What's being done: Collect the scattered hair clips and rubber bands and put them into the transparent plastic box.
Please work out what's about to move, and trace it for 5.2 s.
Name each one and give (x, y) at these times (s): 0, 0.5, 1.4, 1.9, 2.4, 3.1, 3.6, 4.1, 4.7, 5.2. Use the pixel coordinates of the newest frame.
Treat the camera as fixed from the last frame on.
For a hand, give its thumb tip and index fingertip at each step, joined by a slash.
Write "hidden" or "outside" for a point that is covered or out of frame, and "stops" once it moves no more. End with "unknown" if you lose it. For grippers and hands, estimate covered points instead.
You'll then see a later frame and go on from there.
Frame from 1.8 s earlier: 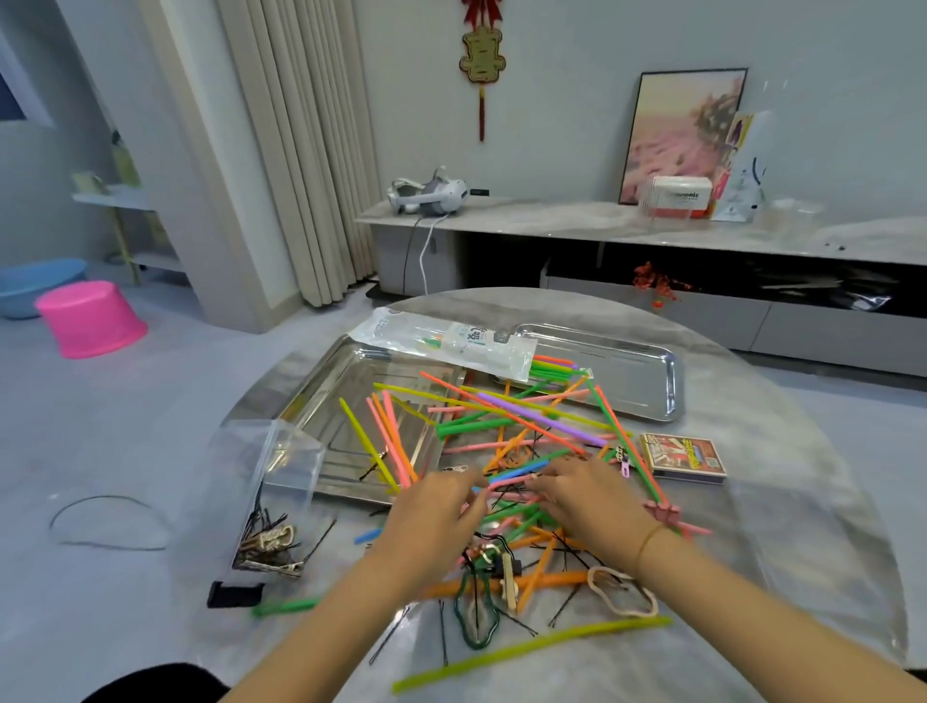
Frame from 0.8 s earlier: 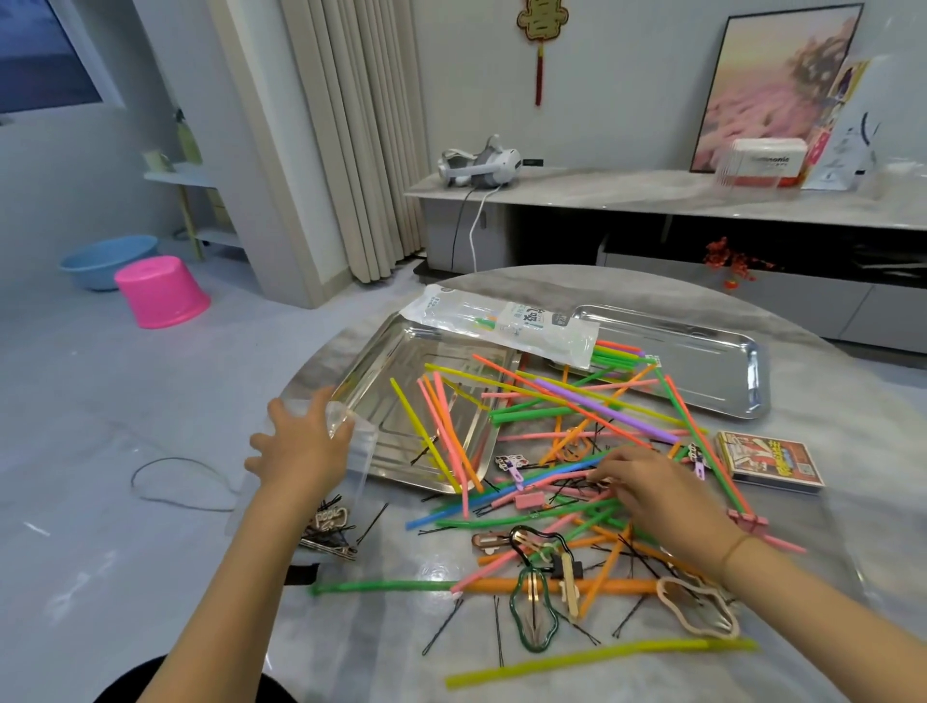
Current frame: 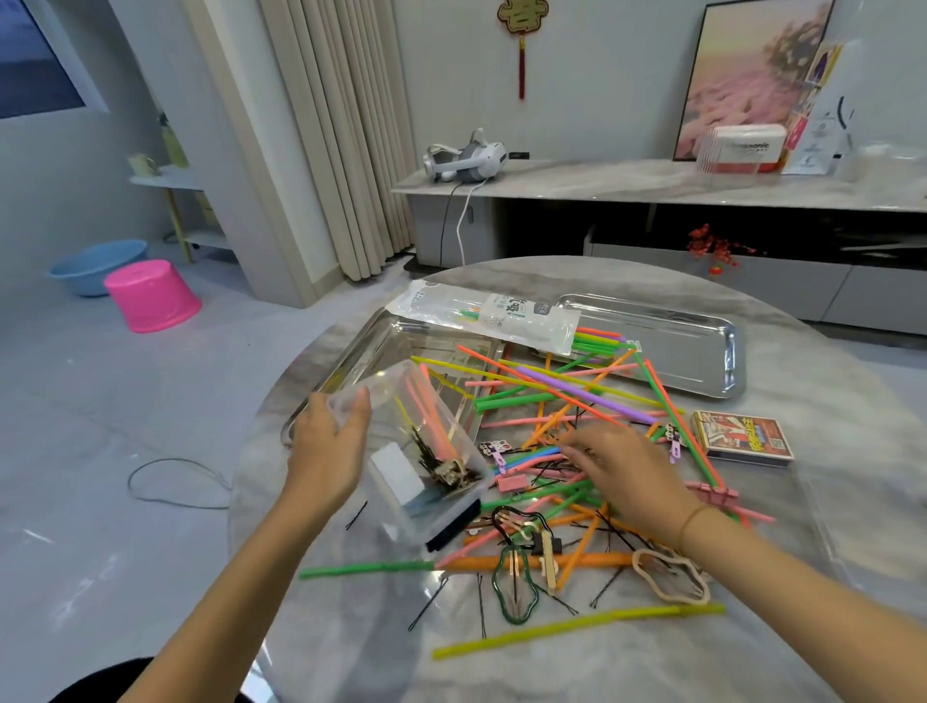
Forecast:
transparent plastic box: (410, 457) (476, 510) (548, 585) (506, 533) (401, 510) (254, 530) (313, 528) stops
black cloud-shaped hair clip: (521, 528) (521, 528) (521, 528) (521, 528) (521, 528) (521, 528) (521, 528) (521, 528) (508, 518) (507, 507)
left hand: (368, 376)/(354, 405) (424, 436)/(431, 456) (452, 553)/(460, 552) (444, 439)/(471, 501) (359, 460)/(366, 474) (234, 459)/(254, 488) (297, 461)/(318, 484) (314, 439)/(294, 420) (507, 518)/(506, 550) (478, 504)/(488, 524)
right hand: (563, 444)/(557, 444) (512, 466)/(502, 470) (571, 524)/(546, 519) (552, 483)/(533, 480) (464, 496)/(447, 484) (504, 486)/(486, 468) (515, 487)/(499, 466) (550, 492)/(533, 476) (512, 556)/(515, 502) (519, 487)/(526, 490)

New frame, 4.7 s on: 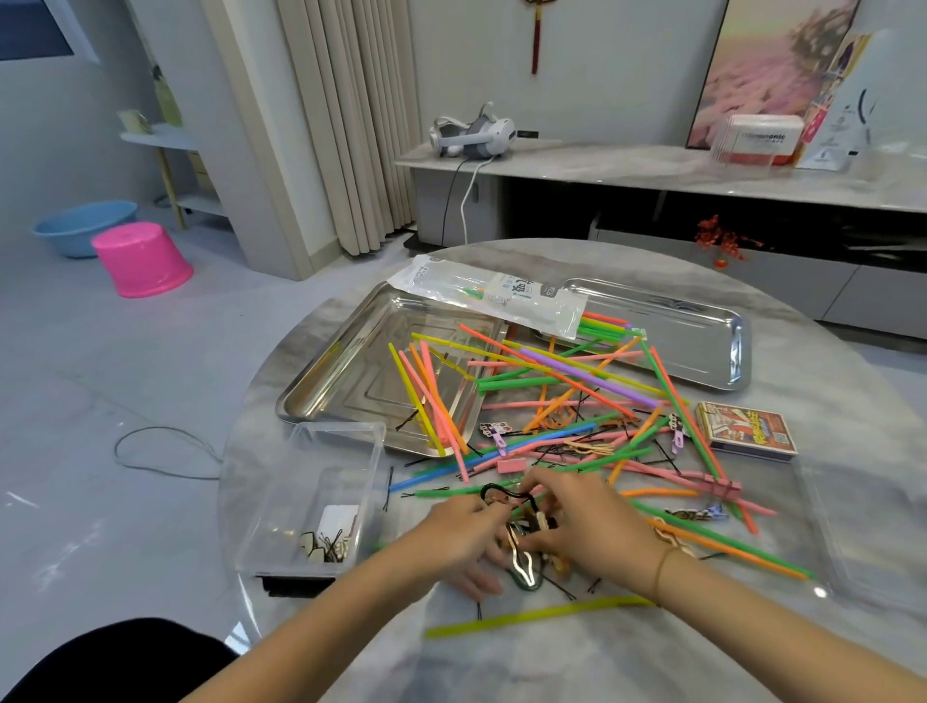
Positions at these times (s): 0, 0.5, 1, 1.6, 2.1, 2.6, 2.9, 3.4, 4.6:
black cloud-shaped hair clip: (507, 502) (507, 489) (496, 505) (467, 502) (468, 500) (485, 518) (472, 510) (450, 516) (461, 521)
green cloud-shaped hair clip: (523, 562) (523, 562) (523, 562) (522, 576) (544, 512) (510, 468) (482, 501) (461, 510) hidden
pink binder clip: (513, 465) (513, 465) (513, 465) (513, 465) (513, 465) hidden hidden hidden (455, 515)
left hand: (508, 502)/(506, 533) (478, 486)/(488, 506) (507, 463)/(542, 486) (499, 472)/(509, 472) (493, 473)/(504, 473) (505, 459)/(535, 481) (493, 476)/(516, 474) (485, 486)/(498, 470) (470, 461)/(505, 470)
right hand: (511, 540)/(516, 485) (522, 471)/(529, 474) (514, 464)/(512, 459) (499, 570)/(523, 529) (533, 503)/(546, 509) (502, 462)/(492, 452) (498, 501)/(483, 478) (521, 474)/(493, 456) (497, 459)/(472, 458)

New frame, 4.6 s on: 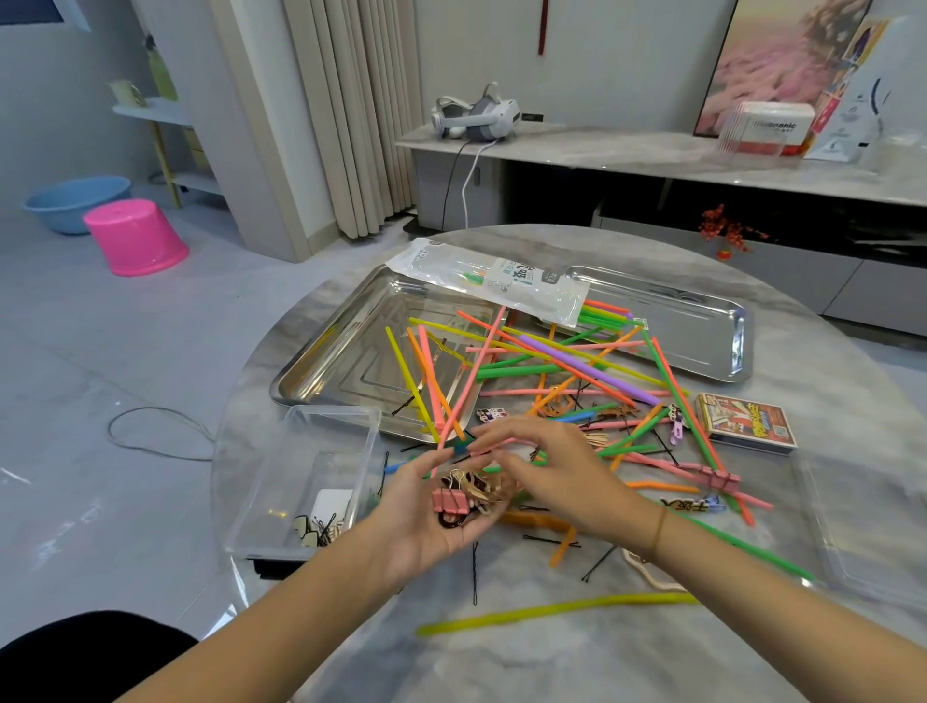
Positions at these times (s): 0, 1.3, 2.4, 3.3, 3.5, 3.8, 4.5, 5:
black cloud-shaped hair clip: (456, 507) (459, 495) (471, 494) (475, 497) (464, 489) (457, 482) (306, 434) (320, 506)
pink binder clip: (450, 502) (455, 486) (467, 492) (468, 494) (458, 485) (450, 478) (303, 433) (319, 477)
spotted purple hair clip: (491, 416) (445, 439) (478, 472) (480, 478) (465, 472) (458, 463) (318, 422) (317, 491)
tan wavy hair clip: (581, 439) (581, 439) (590, 433) (502, 475) (497, 463) (487, 455) (350, 428) (323, 484)
left hand: (467, 447)/(502, 457) (448, 429)/(497, 449) (479, 451)/(513, 448) (473, 443)/(519, 452) (468, 422)/(509, 438) (476, 427)/(500, 437) (360, 397)/(367, 412) (345, 463)/(338, 469)
right hand: (494, 446)/(469, 445) (516, 492)/(463, 462) (586, 470)/(583, 467) (519, 469)/(495, 460) (530, 445)/(506, 430) (520, 438)/(507, 423) (563, 421)/(542, 401) (560, 434)/(535, 425)

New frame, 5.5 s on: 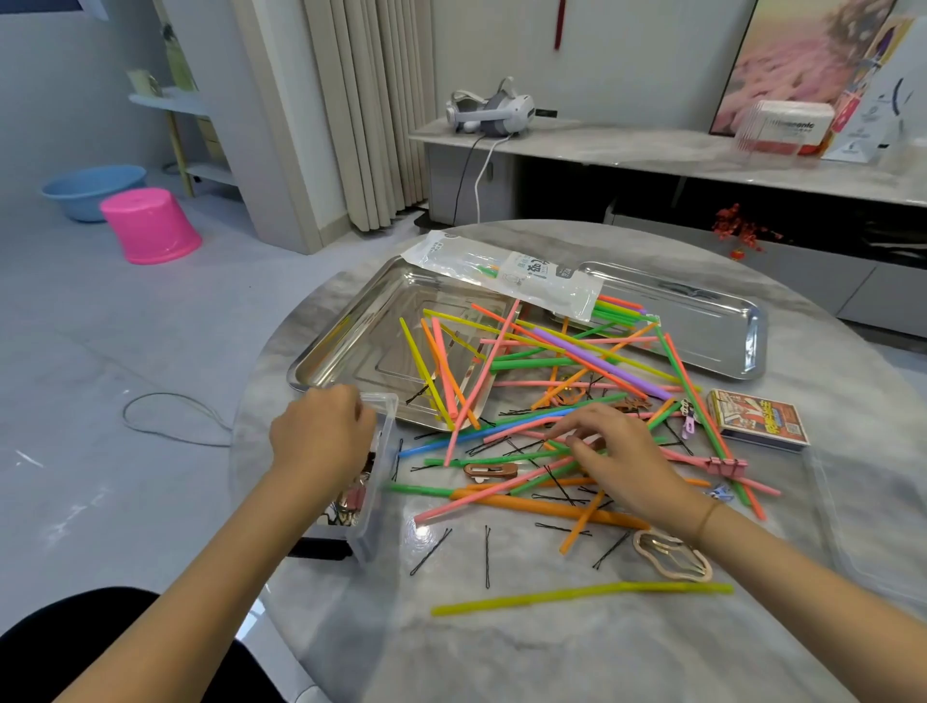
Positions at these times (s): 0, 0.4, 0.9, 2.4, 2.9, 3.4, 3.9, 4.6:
cream cloud-shaped hair clip: (672, 555) (672, 555) (672, 555) (569, 504) (566, 507) (565, 511) (551, 500) (558, 497)
brown rectangular hair clip: (491, 471) hidden hidden (575, 541) (577, 541) (576, 545) (567, 533) (575, 524)
peach wavy hair clip: hidden hidden (678, 516) (678, 516) (691, 527) (618, 482) (550, 500) (557, 498)
left hand: (361, 396)/(352, 411) (512, 440)/(514, 438) (469, 476)/(506, 450) (573, 459)/(605, 496) (570, 479)/(597, 494) (554, 455)/(592, 497) (543, 456)/(578, 487) (540, 434)/(581, 480)
right hand: (570, 434)/(546, 434) (585, 446)/(560, 441) (616, 451)/(594, 448) (585, 475)/(569, 473) (678, 503)/(664, 483) (602, 441)/(604, 452) (603, 448)/(596, 442) (719, 435)/(696, 423)

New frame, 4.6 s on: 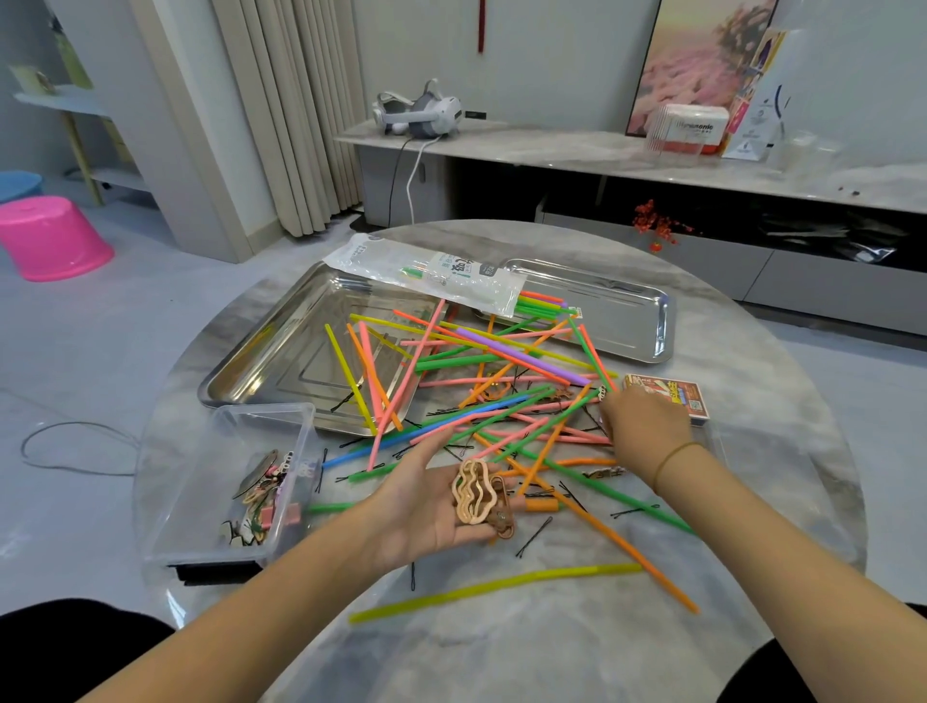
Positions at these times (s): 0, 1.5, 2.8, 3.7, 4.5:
cream cloud-shaped hair clip: (472, 491) (453, 477) (458, 473) (461, 478) (437, 463)
brown rectangular hair clip: (498, 516) (486, 498) (490, 493) (494, 499) hidden
peach wavy hair clip: (475, 493) (458, 480) (461, 482) (462, 487) (443, 479)
blue patterned hair clip: hidden (533, 485) (467, 475) (468, 478) (460, 468)
spotted purple hair clip: (603, 401) (603, 401) hidden (549, 389) (433, 458)
left hand: (459, 431)/(503, 473) (456, 431)/(487, 455) (469, 436)/(502, 461) (463, 434)/(501, 467) (418, 429)/(469, 445)
right hand: (628, 417)/(609, 407) (522, 458)/(519, 463) (601, 416)/(586, 411) (553, 391)/(542, 386) (484, 408)/(468, 399)

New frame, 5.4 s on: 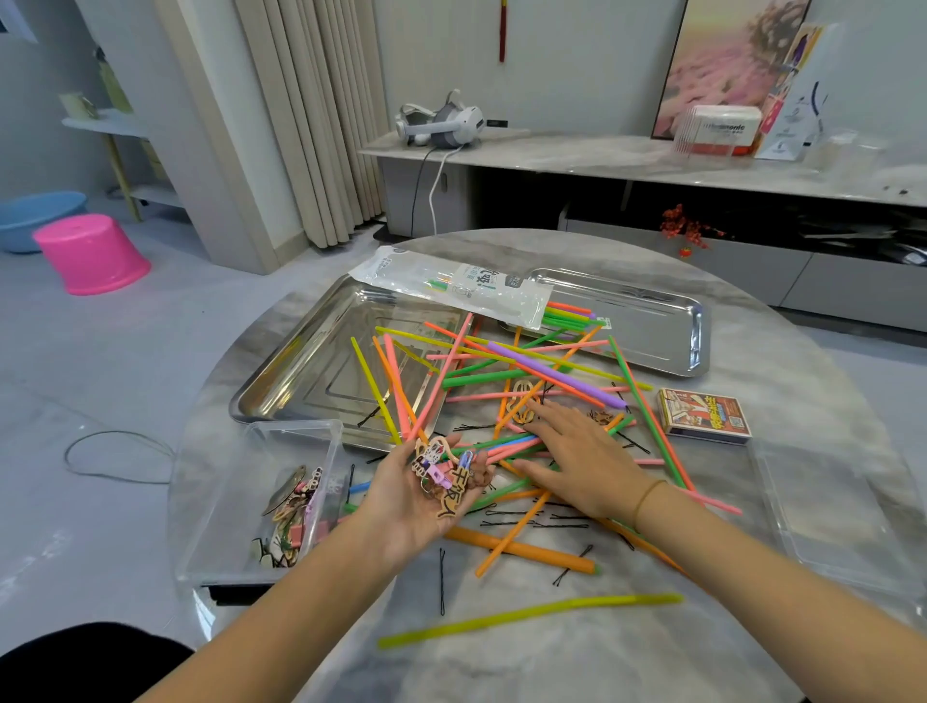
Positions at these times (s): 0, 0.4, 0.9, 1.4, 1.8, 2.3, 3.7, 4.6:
cream cloud-shaped hair clip: (435, 464) (442, 473) (442, 478) (447, 476) (459, 478) (470, 502) (470, 490) (468, 491)
peach wavy hair clip: (445, 481) (450, 490) (449, 495) (454, 493) (465, 499) hidden (473, 501) (472, 501)
blue patterned hair clip: (461, 470) (466, 480) (467, 484) (471, 482) (483, 487) hidden (493, 486) (494, 493)
spotted purple hair clip: (433, 467) (442, 479) (441, 484) (446, 480) (458, 481) (474, 498) (467, 485) (471, 492)
light brown cloud-shaped hair clip: (521, 410) (525, 407) (523, 408) (531, 423) (490, 436) (464, 501) stops
pink straw: hidden hidden hidden (505, 471) (505, 471) (505, 471) (419, 493) (486, 466)
left hand: (427, 436)/(468, 440) (427, 448)/(472, 453) (432, 452)/(475, 456) (439, 448)/(480, 453) (448, 450)/(492, 462) (461, 460)/(502, 467) (461, 455)/(505, 461) (463, 456)/(510, 458)
right hand: (509, 464)/(516, 420) (506, 460)/(518, 416) (508, 463)/(514, 421) (514, 460)/(529, 443) (492, 413)/(488, 399) (449, 474)/(455, 463) (511, 438)/(498, 434) (606, 440)/(588, 438)

